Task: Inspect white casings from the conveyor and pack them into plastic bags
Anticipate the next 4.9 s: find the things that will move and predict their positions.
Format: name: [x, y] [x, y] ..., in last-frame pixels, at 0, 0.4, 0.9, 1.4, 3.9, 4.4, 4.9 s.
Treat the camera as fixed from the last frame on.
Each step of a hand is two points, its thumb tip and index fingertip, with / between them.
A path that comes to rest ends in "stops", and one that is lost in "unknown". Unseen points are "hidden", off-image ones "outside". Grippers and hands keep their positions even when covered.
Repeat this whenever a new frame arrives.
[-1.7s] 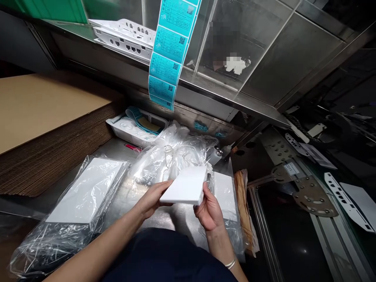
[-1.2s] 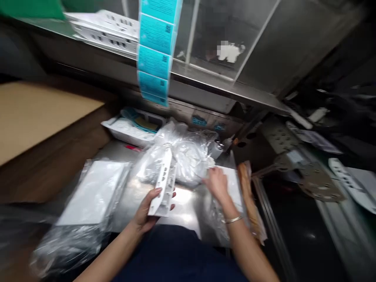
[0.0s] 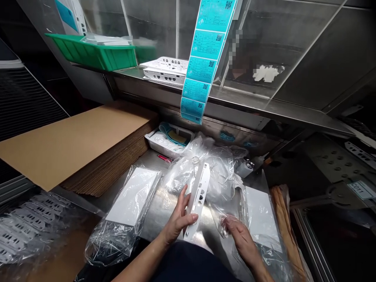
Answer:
white plastic casing: [197, 201] [177, 196] [186, 202] [181, 200] hidden hidden hidden
clear plastic bag: [226, 208] [226, 201] [217, 189] [218, 186] hidden hidden hidden
left hand: [191, 213]/[187, 186] [154, 195]/[191, 191] [163, 198]/[198, 199] [166, 201]/[194, 198] unknown
right hand: [226, 217]/[226, 229] [225, 220]/[230, 237] [218, 205]/[215, 212] [235, 191]/[235, 197] unknown

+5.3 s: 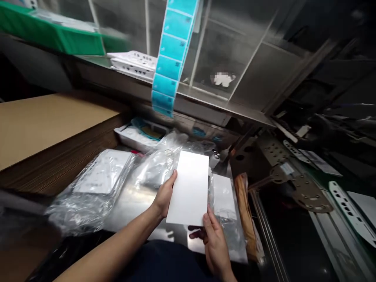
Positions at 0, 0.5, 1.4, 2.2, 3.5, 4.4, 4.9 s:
white plastic casing: [189, 188] [183, 179] [184, 180] [185, 182] [189, 183] [205, 189] [201, 188]
left hand: [179, 172]/[193, 177] [171, 166]/[183, 169] [173, 167]/[183, 171] [172, 168]/[183, 173] [190, 179]/[186, 172] [202, 221]/[203, 186] [191, 203]/[184, 173]
right hand: [206, 215]/[204, 202] [200, 171]/[205, 166] [223, 163]/[222, 167] [224, 165]/[224, 172] [202, 181]/[199, 175] [204, 182]/[196, 182] [212, 198]/[211, 187]

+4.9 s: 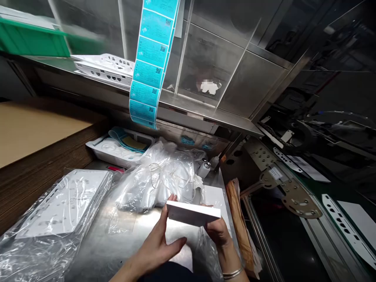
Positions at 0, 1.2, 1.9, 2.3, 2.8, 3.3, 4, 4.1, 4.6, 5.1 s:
white plastic casing: [193, 213] [185, 219] [135, 212] [137, 204] [138, 195] [125, 191] [118, 202] [118, 203] [125, 205] [129, 208]
small white cloth: [199, 183] hidden [199, 182] [198, 180] [183, 188] [153, 204] [197, 182] [197, 182] [196, 181] [199, 180]
left hand: [181, 237]/[172, 197] [180, 232]/[173, 196] [115, 215]/[155, 199] [111, 207]/[150, 190] [111, 203]/[144, 184] [98, 199]/[130, 178] [91, 210]/[115, 191] [94, 211]/[118, 191] [103, 211]/[125, 192] [109, 214]/[132, 195]
right hand: [206, 226]/[204, 210] [186, 220]/[183, 210] [205, 181]/[203, 182] [200, 180]/[201, 181] [177, 192]/[175, 187] [164, 197]/[161, 199] [186, 201]/[187, 196] [186, 199]/[186, 198] [194, 177]/[197, 175] [186, 189]/[192, 191]

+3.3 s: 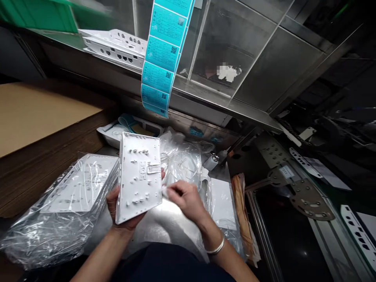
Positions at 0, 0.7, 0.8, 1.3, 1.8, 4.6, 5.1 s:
white plastic casing: [140, 177] [132, 187] [133, 188] [139, 190] [143, 193] [227, 204] [227, 204]
white plastic casing: [360, 235] [360, 235] [360, 235] [360, 235] [360, 235] [360, 235] [302, 215]
clear plastic bag: hidden hidden hidden hidden [186, 178] [229, 224] [229, 224]
small white cloth: [166, 191] [206, 174] stops
left hand: [116, 183]/[144, 165] [109, 192]/[129, 176] [112, 193]/[132, 176] [120, 194]/[139, 177] [124, 196]/[145, 181] [192, 237]/[198, 218] unknown
right hand: [177, 185]/[174, 188] [194, 191]/[195, 186] [195, 189]/[194, 187] [203, 169]/[206, 167] [195, 179]/[200, 182] [223, 194]/[231, 184] unknown

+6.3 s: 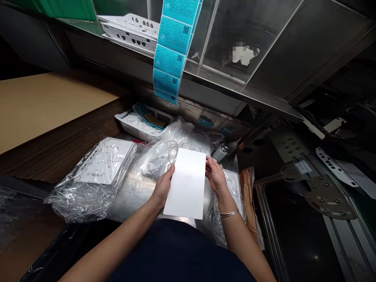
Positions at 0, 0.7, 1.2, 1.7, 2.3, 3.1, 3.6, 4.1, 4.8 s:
white plastic casing: [186, 183] [200, 171] [204, 174] [178, 163] [155, 163] [150, 162] [150, 166] [138, 166] [135, 174]
left hand: [175, 166]/[184, 172] [191, 207]/[193, 181] [196, 210]/[188, 174] unknown
right hand: [209, 158]/[204, 157] [212, 170]/[204, 169] [214, 175]/[209, 168] [190, 175]/[190, 165] [179, 184]/[179, 190] unknown

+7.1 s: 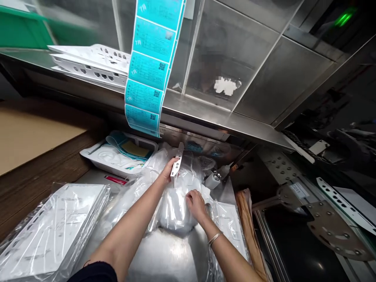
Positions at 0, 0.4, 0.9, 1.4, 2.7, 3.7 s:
white plastic casing: [177, 161] [131, 238] [156, 227] [143, 238] outside [50, 235]
clear plastic bag: hidden [183, 205] [183, 218] [184, 212] outside [35, 263]
left hand: [178, 159]/[180, 163] [114, 232]/[146, 210] [146, 222]/[167, 210] [133, 238]/[157, 219] outside/[70, 270] [28, 231]/[46, 233]
right hand: [189, 197]/[187, 197] [186, 200]/[189, 203] [177, 222]/[178, 217] [196, 198]/[194, 204] unknown

